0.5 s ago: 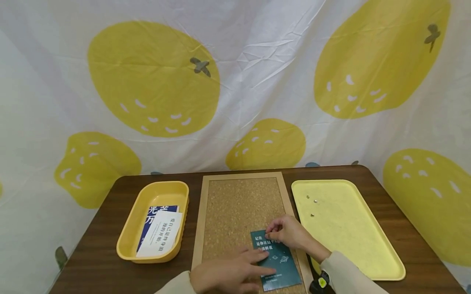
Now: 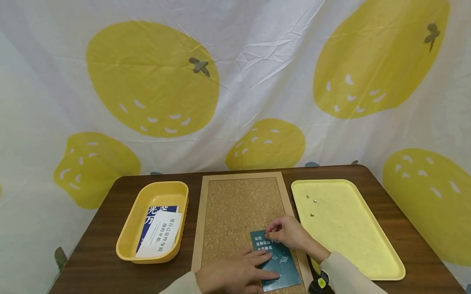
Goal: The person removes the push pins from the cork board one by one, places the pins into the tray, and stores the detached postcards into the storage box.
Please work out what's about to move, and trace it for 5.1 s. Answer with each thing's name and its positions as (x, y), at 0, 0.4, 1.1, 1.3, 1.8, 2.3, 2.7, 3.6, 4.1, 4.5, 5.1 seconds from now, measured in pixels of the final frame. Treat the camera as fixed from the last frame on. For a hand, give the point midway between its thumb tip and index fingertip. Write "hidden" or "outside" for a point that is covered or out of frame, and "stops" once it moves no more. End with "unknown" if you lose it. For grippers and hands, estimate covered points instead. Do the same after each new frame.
small metal push pin: hidden hidden hidden hidden hidden hidden hidden (267, 230) (273, 227) (281, 222) (295, 220)
right hand: (267, 231) (267, 231) (267, 231) (267, 231) (268, 230) (268, 230) (268, 230) (269, 226) (274, 223) (282, 219) (294, 216)

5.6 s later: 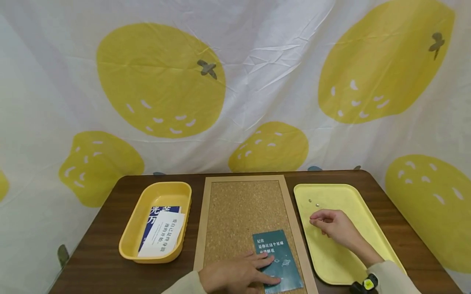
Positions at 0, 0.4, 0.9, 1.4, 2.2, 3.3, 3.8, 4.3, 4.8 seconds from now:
small metal push pin: (310, 220) (319, 219) (327, 217) (331, 216) (330, 217) hidden hidden hidden (328, 219)
right hand: (308, 216) (316, 214) (324, 211) (328, 211) (328, 213) (323, 211) (313, 210) (303, 213) (290, 218)

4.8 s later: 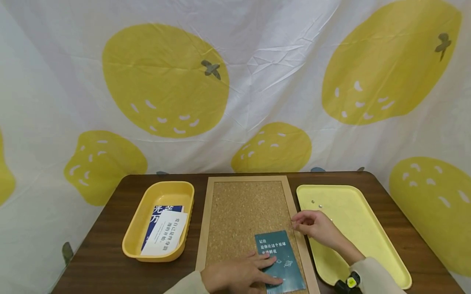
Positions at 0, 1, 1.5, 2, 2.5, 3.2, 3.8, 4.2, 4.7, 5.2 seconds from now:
right hand: (292, 219) (280, 226) (280, 227) (280, 230) (279, 229) (276, 229) (276, 233) stops

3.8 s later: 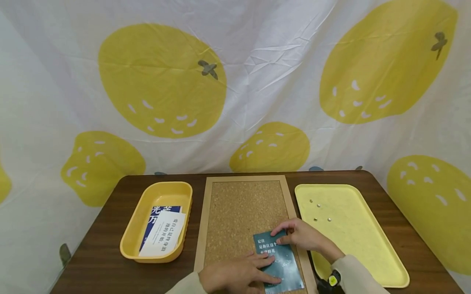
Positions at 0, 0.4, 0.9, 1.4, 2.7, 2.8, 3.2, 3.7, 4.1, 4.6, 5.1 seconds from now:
left hand: (273, 281) (273, 281) (274, 274) (266, 262) (224, 227) (220, 225) (204, 217) (184, 213) (167, 212) (154, 214) (148, 215)

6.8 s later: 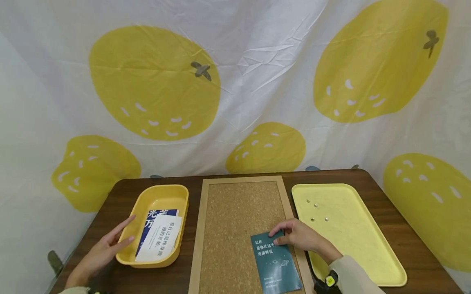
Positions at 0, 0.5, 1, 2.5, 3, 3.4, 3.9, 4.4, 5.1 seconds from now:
teal postcard with white text: (275, 262) (274, 260) (274, 259) (259, 240) (249, 237) (238, 233) (223, 231) (209, 226) (187, 220)
right hand: (272, 235) (272, 233) (271, 231) (257, 213) (248, 210) (240, 207) (227, 205) (216, 200) (198, 196)

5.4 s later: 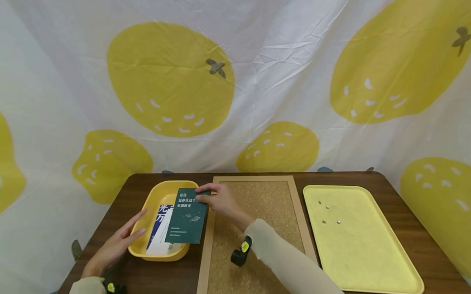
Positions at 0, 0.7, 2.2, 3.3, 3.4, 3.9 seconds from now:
teal postcard with white text: (188, 216) (176, 216) (170, 225) (170, 224) (170, 224) (168, 233)
right hand: (201, 192) (191, 193) (182, 203) stops

